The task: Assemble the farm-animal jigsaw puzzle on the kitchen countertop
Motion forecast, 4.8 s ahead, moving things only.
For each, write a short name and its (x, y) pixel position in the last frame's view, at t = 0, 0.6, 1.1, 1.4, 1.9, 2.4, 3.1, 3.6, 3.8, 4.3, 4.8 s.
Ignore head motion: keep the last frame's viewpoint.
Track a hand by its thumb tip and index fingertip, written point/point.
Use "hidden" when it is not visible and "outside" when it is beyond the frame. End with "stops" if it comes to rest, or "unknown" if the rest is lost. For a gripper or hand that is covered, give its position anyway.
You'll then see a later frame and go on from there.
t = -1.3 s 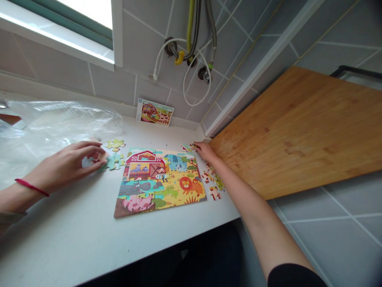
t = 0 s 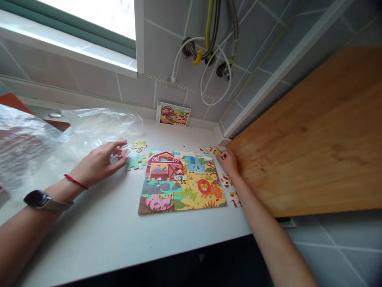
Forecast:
pink puzzle piece: (121, 154) (111, 144) (126, 170) (124, 171) hidden hidden (126, 171) stops
left hand: (126, 157)/(126, 145) (117, 145)/(114, 133) (134, 171)/(136, 163) (134, 170)/(135, 161) (133, 168)/(137, 157) (138, 167)/(138, 162) (138, 217)/(142, 194) stops
right hand: (216, 154)/(222, 159) (220, 154)/(222, 153) stops

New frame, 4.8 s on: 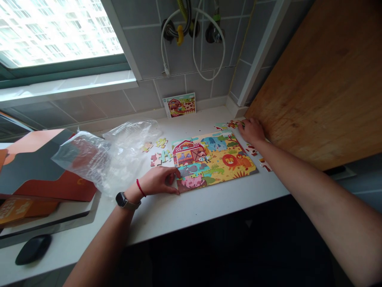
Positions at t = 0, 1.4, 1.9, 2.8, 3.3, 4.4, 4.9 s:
left hand: (180, 194)/(177, 180) (179, 192)/(178, 180) (164, 162)/(159, 150) (159, 162)/(150, 146) (151, 150)/(153, 150) (172, 166)/(171, 162) (169, 162)/(174, 156)
right hand: (239, 124)/(241, 124) (241, 122)/(241, 119) (239, 123)/(241, 121) (240, 123)/(241, 124) (240, 124)/(242, 124) (253, 115)/(246, 115) (273, 153)/(258, 144)

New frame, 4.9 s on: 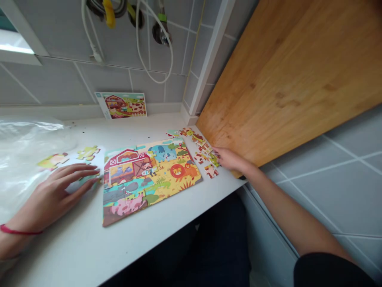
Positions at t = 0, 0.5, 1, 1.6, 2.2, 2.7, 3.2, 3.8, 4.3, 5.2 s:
orange and green puzzle piece: hidden hidden (179, 135) (180, 131) (180, 128) (179, 128) (175, 121) (170, 124) (167, 122) (167, 122)
left hand: (93, 182)/(103, 172) (88, 176)/(94, 166) (203, 159)/(205, 154) (193, 136)/(196, 133) (181, 133)/(178, 125) (178, 132)/(179, 127) (189, 137)/(191, 130) (170, 125)/(173, 118) (194, 140)/(198, 132) (200, 142)/(194, 136)
right hand: (216, 160)/(205, 152) (215, 168)/(214, 170) (212, 164)/(206, 162) stops

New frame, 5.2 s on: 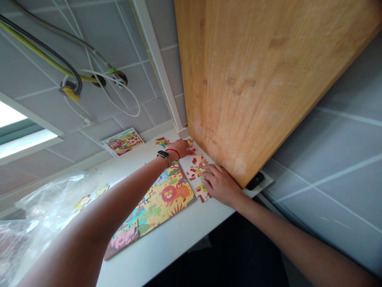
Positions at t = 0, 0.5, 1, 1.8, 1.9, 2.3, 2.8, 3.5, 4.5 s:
left hand: (194, 154)/(189, 148) (188, 156)/(190, 149) (193, 170)/(197, 155) (199, 179)/(199, 170) (194, 172)/(193, 163) (169, 164)/(174, 158) (79, 205)/(89, 198) (102, 230)/(92, 197) (100, 205)/(105, 198)
right hand: (204, 179)/(201, 176) (204, 179)/(202, 179) (217, 179)/(213, 187) (217, 172)/(210, 174) (217, 171)/(207, 168) (212, 172)/(203, 170) (201, 181)/(199, 178) (136, 204)/(130, 205) (86, 250)/(85, 242)

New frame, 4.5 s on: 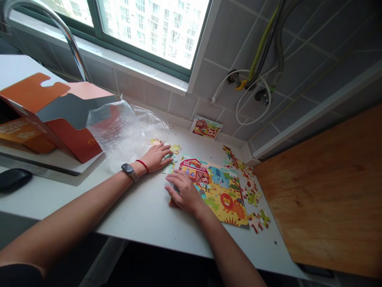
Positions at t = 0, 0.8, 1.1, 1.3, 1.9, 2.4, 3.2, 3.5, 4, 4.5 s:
clear plastic bag: (122, 130) (113, 128) (122, 129) stops
left hand: (172, 159)/(173, 155) (154, 129)/(157, 132) (164, 153)/(162, 152) (162, 162)/(161, 153) (160, 161)/(160, 155) (160, 161)/(161, 155) (158, 159)/(161, 154) (162, 157)/(161, 156) (165, 159)/(163, 154) (169, 157)/(166, 155)
right hand: (166, 187)/(163, 180) (189, 170)/(183, 173) (225, 166)/(208, 164) (225, 167)/(207, 164) (225, 166)/(206, 164) (223, 165)/(204, 164) (217, 166)/(197, 170) (216, 166)/(195, 170) (212, 166)/(198, 172) (212, 166)/(196, 174)

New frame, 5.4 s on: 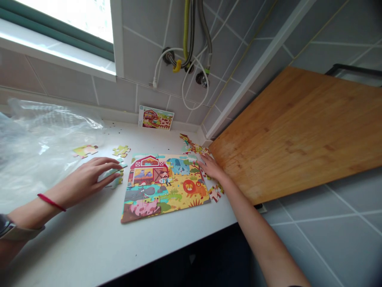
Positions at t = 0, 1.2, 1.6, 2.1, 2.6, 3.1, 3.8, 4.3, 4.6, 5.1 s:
light teal puzzle piece: (115, 177) (115, 177) (115, 177) (113, 175) (121, 176) stops
left hand: (119, 176)/(122, 171) (118, 174)/(122, 174) (118, 175)/(123, 174) (117, 176)/(122, 174) (121, 177)/(126, 176) (125, 178)/(129, 176) (85, 155)/(88, 147) (75, 156)/(85, 147) (82, 157)/(86, 145) (92, 164)/(87, 151)
right hand: (198, 161)/(199, 155) (206, 159)/(205, 156) (209, 163)/(210, 159) (212, 167)/(214, 161) (220, 196)/(222, 185) (220, 191)/(219, 182) (219, 191)/(220, 183) (220, 190)/(220, 183) (220, 190)/(220, 183) (218, 193)/(222, 185)

